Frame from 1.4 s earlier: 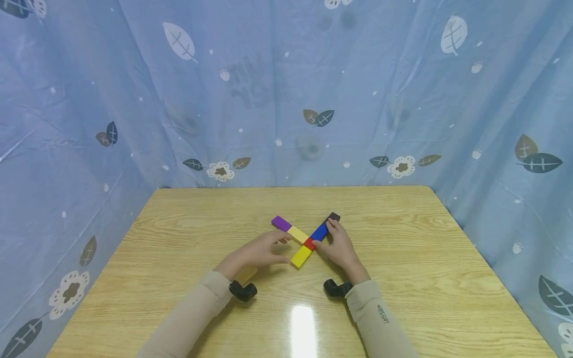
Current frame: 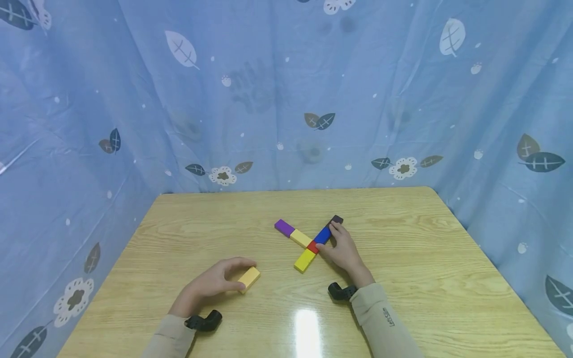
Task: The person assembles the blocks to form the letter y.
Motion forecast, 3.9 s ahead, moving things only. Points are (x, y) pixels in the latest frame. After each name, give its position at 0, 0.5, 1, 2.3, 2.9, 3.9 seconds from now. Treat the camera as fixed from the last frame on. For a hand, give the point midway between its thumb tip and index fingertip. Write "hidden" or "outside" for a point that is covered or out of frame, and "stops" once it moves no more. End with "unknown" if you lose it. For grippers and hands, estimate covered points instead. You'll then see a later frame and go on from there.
light orange rectangular block: (249, 277) (246, 279) (247, 280) (251, 282) (268, 283) (287, 280)
left hand: (251, 277) (249, 279) (248, 279) (253, 281) (271, 282) (289, 279)

